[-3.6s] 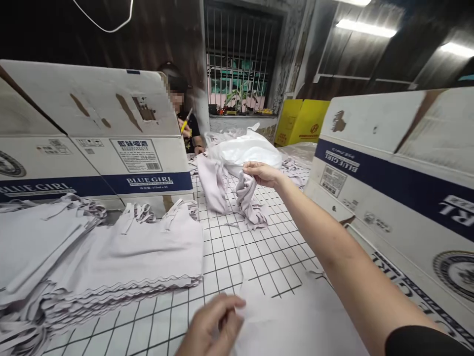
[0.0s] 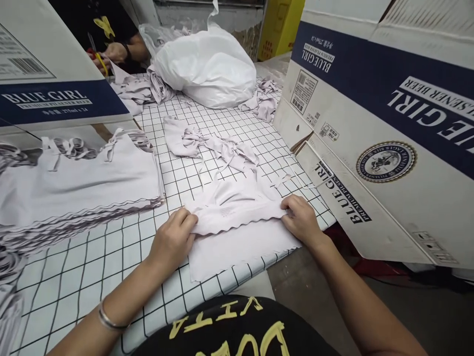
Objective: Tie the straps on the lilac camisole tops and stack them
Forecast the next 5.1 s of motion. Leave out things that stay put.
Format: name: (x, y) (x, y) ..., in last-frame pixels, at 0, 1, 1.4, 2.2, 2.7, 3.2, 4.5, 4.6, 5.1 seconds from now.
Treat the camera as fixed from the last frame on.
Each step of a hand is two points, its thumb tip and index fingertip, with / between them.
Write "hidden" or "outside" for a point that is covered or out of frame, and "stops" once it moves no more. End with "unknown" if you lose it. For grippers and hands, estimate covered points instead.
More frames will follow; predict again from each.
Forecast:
lilac camisole top: (237, 205) (238, 221) (235, 220) (310, 247) hidden (240, 225) hidden (281, 96) (266, 100)
left hand: (186, 228)/(196, 227) (192, 249)/(204, 248) (192, 211)/(216, 214) unknown
right hand: (288, 213)/(284, 212) (296, 232)/(293, 229) (280, 198)/(272, 195) (467, 77)/(343, 156) (342, 145)/(348, 141) (247, 174)/(259, 186) (300, 154)/(294, 155) (297, 112)/(296, 113) (280, 136)/(277, 128)

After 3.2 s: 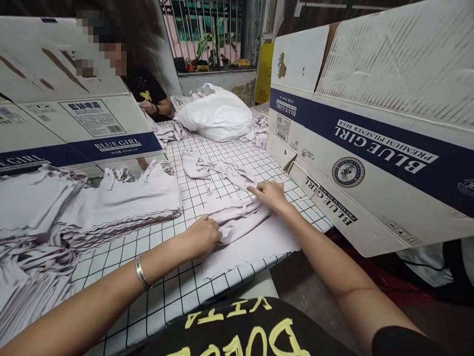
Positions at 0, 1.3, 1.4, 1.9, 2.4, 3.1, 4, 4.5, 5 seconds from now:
lilac camisole top: (238, 215) (240, 156) (250, 139) (253, 137) (260, 148) stops
lilac camisole top: (196, 166) (196, 166) (196, 166) (196, 166) (206, 151) (224, 124) (230, 174) (240, 166) (253, 146)
left hand: (218, 239)/(213, 246) (206, 157)/(204, 158) (214, 139)/(213, 143) (230, 143)/(231, 144) unknown
right hand: (247, 188)/(258, 198) (278, 168)/(277, 170) (277, 142)/(277, 142) (273, 159)/(270, 153) (240, 154)/(240, 151) (245, 100)/(242, 98) (269, 158)/(271, 154) (244, 140)/(245, 146) (272, 115)/(276, 123)

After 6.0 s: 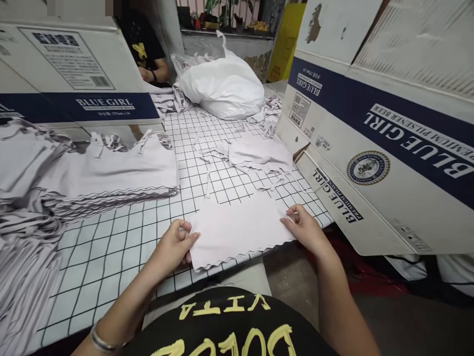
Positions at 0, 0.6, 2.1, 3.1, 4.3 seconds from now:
lilac camisole top: (238, 227) (243, 228) (227, 234) (233, 239) (233, 235)
left hand: (201, 233)/(191, 232) (214, 179)/(211, 178) (212, 224)/(206, 222) (217, 224)/(215, 229) (194, 246)/(188, 249)
right hand: (282, 219)/(287, 217) (212, 255)/(208, 234) (219, 191)/(224, 190) (213, 222)/(221, 211) (272, 225)/(281, 225)

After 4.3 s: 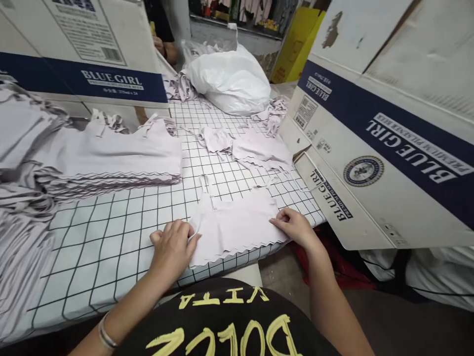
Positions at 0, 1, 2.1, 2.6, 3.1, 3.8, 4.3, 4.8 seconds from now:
lilac camisole top: (236, 225) (226, 226) (225, 231) (228, 236) (227, 233) (224, 235) (224, 235) (225, 227)
left hand: (197, 233)/(190, 236) (260, 269)/(269, 241) (272, 204)/(277, 208) (263, 188)/(258, 198) (247, 219)/(245, 216) (250, 217)/(243, 221) (249, 218)/(242, 222) (247, 243)/(242, 233)
right hand: (272, 219)/(280, 219) (254, 155)/(261, 152) (263, 234)/(258, 236) (272, 236)/(267, 233) (269, 205)/(271, 201) (247, 213)/(255, 207) (250, 214)/(254, 212) (248, 184)/(250, 180)

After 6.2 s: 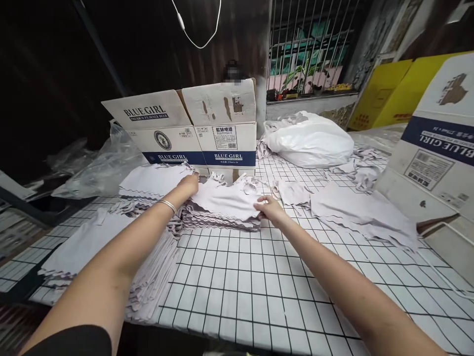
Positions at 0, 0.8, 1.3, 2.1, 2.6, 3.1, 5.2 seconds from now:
lilac camisole top: (293, 193) (293, 191) (329, 186) (321, 252) (326, 234) (331, 250) (310, 245)
left hand: (199, 187)/(200, 180) (250, 193)/(248, 179) unknown
right hand: (255, 201)/(260, 197) (297, 190)/(304, 190) (339, 152)/(345, 165) (362, 274)/(374, 266) (409, 243)/(417, 249) (429, 302)/(434, 310) (342, 223)/(346, 218)

